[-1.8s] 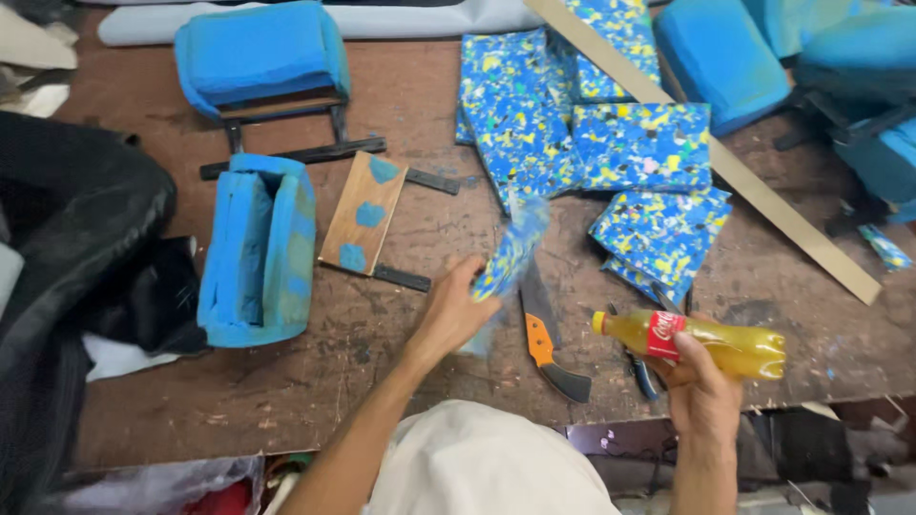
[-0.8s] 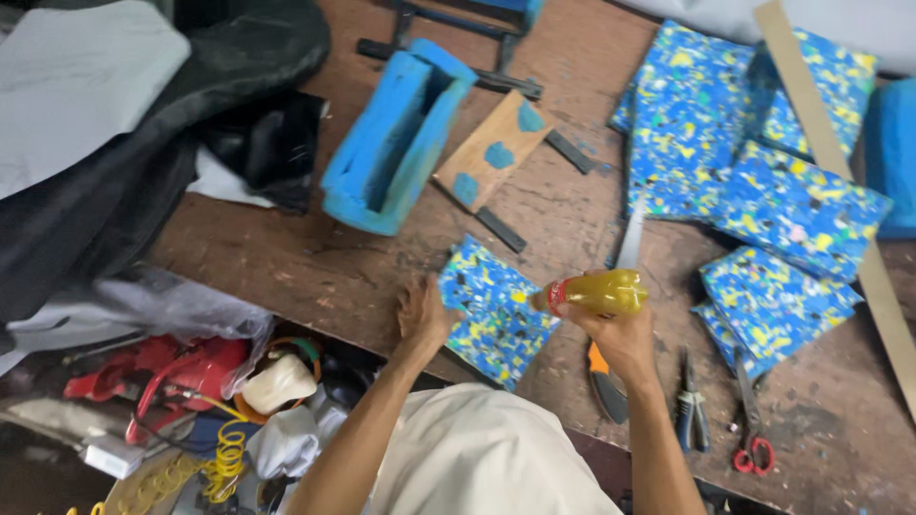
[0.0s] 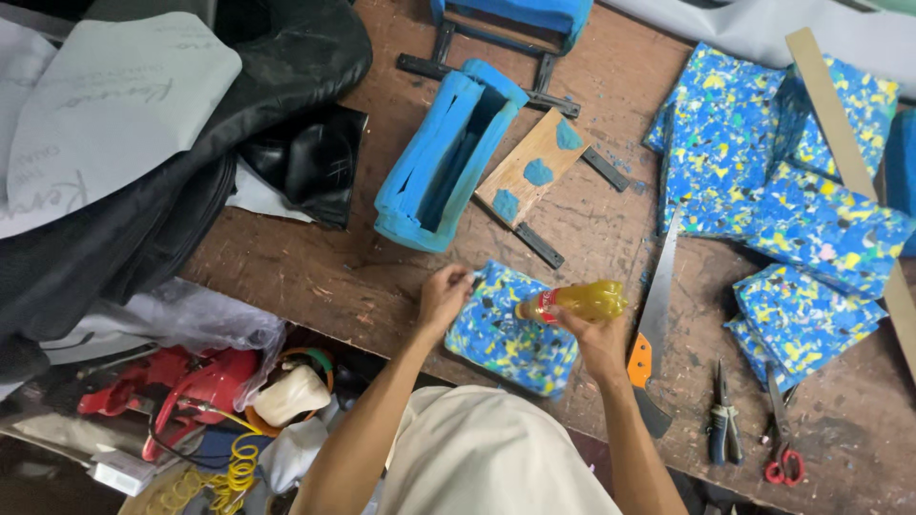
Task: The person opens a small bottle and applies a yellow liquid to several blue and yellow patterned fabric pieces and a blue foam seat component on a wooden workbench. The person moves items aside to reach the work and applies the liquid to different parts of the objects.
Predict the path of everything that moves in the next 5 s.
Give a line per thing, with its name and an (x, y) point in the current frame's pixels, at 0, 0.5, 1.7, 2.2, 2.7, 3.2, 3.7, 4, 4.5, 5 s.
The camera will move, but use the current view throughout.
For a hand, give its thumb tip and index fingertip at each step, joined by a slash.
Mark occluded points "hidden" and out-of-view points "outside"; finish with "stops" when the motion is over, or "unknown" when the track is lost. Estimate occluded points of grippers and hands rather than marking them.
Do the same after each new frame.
small Coca-Cola bottle of yellow glue: (575, 303) (564, 305) (595, 293) (496, 254) (575, 280) (593, 289) (577, 293) (508, 280) (494, 279) (503, 273)
left hand: (473, 271)/(474, 270) (366, 320)/(361, 313) (379, 376)/(373, 352) (530, 335)/(535, 316) (527, 347)/(538, 322) (530, 346)/(539, 323) (530, 347)/(542, 321) (533, 346)/(538, 324) (529, 355)/(537, 333) (526, 351)/(529, 331)
right hand: (556, 310)/(568, 294) (544, 317)/(554, 298) (576, 295)/(584, 283) (484, 270)/(496, 236) (548, 289)/(560, 269) (573, 297)/(577, 281) (552, 296)/(562, 279) (514, 292)/(514, 267) (504, 288)/(503, 268) (504, 282)/(510, 264)

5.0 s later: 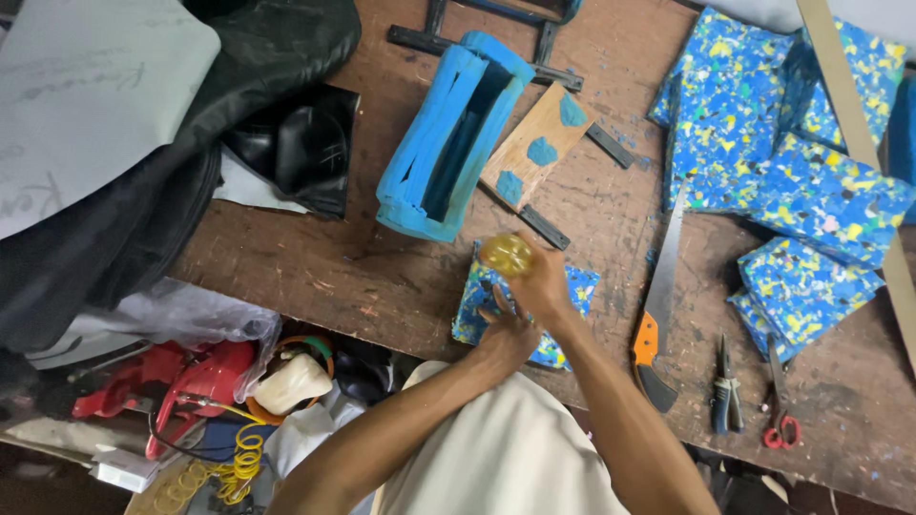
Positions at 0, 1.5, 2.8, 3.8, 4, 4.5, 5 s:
small Coca-Cola bottle of yellow glue: (505, 256) (621, 329) (588, 347) (544, 339) (650, 380) (659, 375) (549, 306)
blue and yellow speckled foam square: (524, 306) (518, 308) (571, 291) stops
left hand: (529, 331)/(530, 311) (511, 338)/(531, 310) (464, 349)/(465, 327) (491, 319)/(492, 312) (489, 319)/(489, 316) (491, 320)/(491, 315) (496, 318)/(498, 311)
right hand: (507, 265)/(512, 246) (600, 326)/(608, 319) (561, 355)/(584, 332) (552, 354)/(557, 331) (619, 373)/(635, 354) (628, 374)/(640, 357) (556, 301)/(561, 283)

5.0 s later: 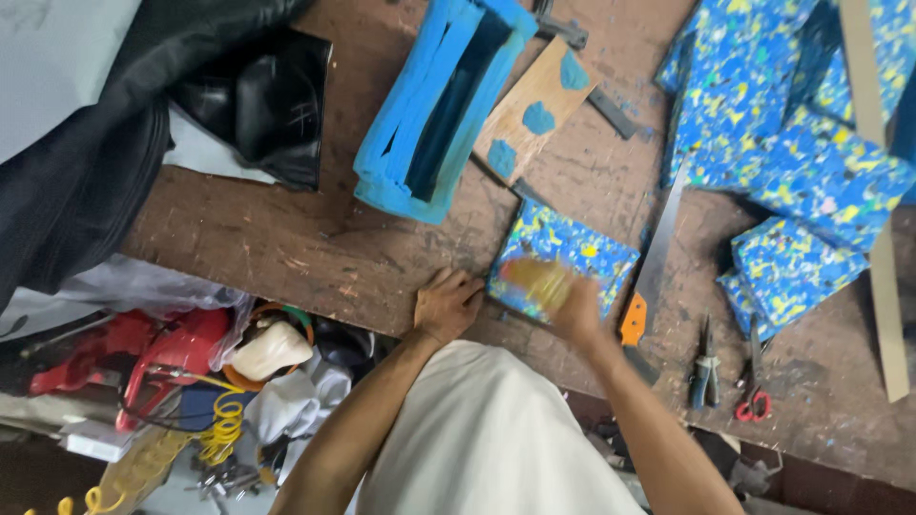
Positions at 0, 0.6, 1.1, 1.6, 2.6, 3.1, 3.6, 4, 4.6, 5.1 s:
small Coca-Cola bottle of yellow glue: (535, 280) (569, 213) (560, 257) (631, 299) (608, 361) (574, 345) (532, 344) (555, 363) (631, 329) (577, 316)
right hand: (542, 276)/(548, 257) (551, 248)/(548, 234) (558, 261)/(562, 252) (609, 285)/(621, 272) (579, 357)/(589, 338) (566, 354)/(577, 334) (573, 351)/(574, 343) (572, 372)/(577, 345) (619, 339)/(616, 322) (595, 323)/(594, 310)

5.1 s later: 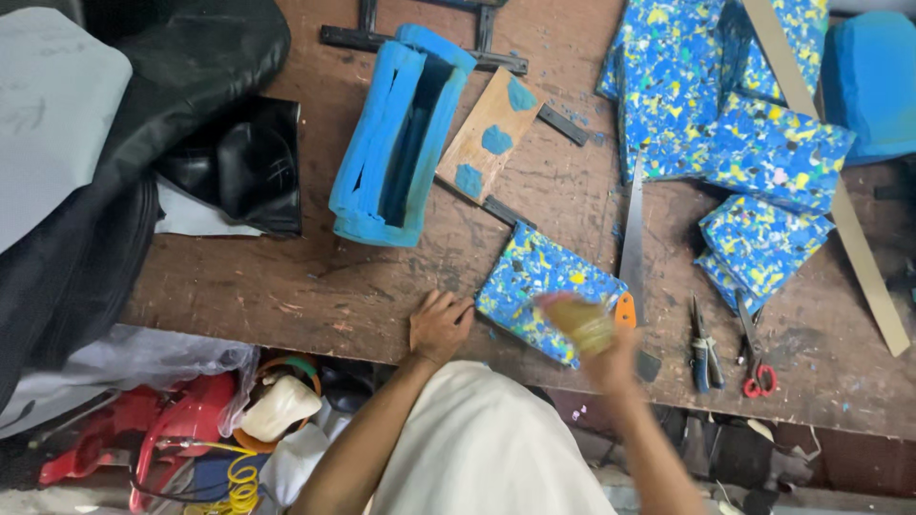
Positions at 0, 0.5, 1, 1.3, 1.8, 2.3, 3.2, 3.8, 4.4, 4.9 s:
small Coca-Cola bottle of yellow glue: (575, 320) (631, 308) (527, 328) (627, 295) (555, 364) (626, 352) (609, 294) (491, 176) (549, 94) (509, 176)
left hand: (470, 307)/(471, 301) (466, 313)/(467, 303) (467, 326)/(466, 321) (469, 326)/(466, 321) (462, 329)/(462, 324) (461, 332)/(461, 326) (479, 224)/(436, 177) (504, 212)/(443, 177) (515, 220)/(455, 191) (517, 217)/(459, 189)
right hand: (594, 324)/(590, 312) (604, 311)/(626, 297) (533, 336)/(536, 317) (601, 309)/(597, 298) (607, 344)/(583, 331) (610, 361)/(607, 342) (598, 296)/(613, 282) (485, 182)/(487, 162) (532, 129)/(531, 122) (513, 176)/(513, 167)

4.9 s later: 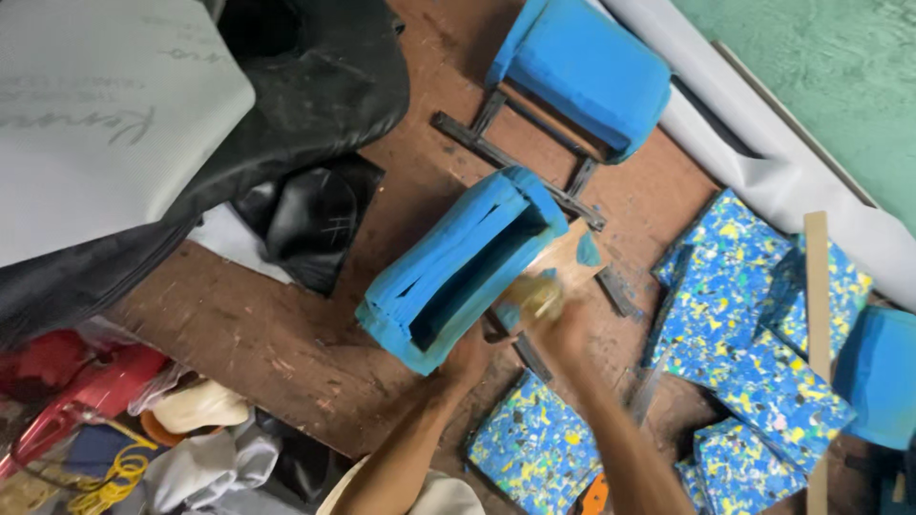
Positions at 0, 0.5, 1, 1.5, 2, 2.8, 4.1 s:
small Coca-Cola bottle of yellow glue: (532, 296) (616, 236) (553, 321) (559, 322) (584, 320) (548, 321) (621, 229)
right hand: (536, 299)/(539, 289) (585, 256)/(588, 250) (554, 315)/(567, 297) (548, 327)/(549, 314) (572, 318)/(577, 307) (550, 314)/(556, 308) (606, 222)/(623, 221)

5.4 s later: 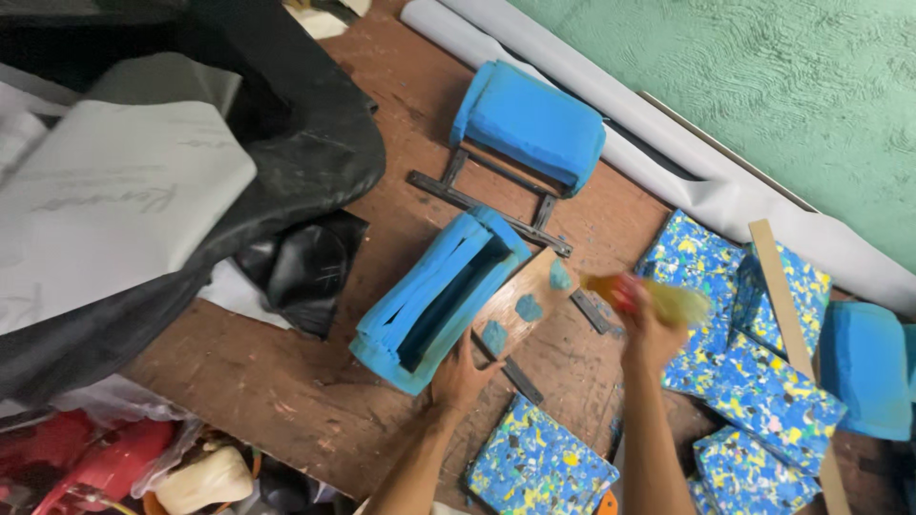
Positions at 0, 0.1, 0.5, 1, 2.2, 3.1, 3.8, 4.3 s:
small Coca-Cola bottle of yellow glue: (651, 299) (661, 335) (690, 514) outside outside outside outside (676, 458)
wooden board with blue patches and metal prongs: (524, 303) (522, 303) (513, 297) (505, 293) (516, 291) (535, 277) (544, 272) (571, 326)
left hand: (505, 364)/(465, 311) (503, 363)/(463, 308) (478, 319)/(451, 313) (454, 279)/(456, 286) (465, 283)/(469, 295) (517, 257)/(521, 261) (533, 288)/(530, 273) (488, 352)/(517, 325)
right hand: (640, 290)/(647, 283) (674, 332)/(671, 322) outside/(702, 490) outside outside/(647, 501) outside/(648, 505) outside/(652, 501) (663, 460)/(684, 438)

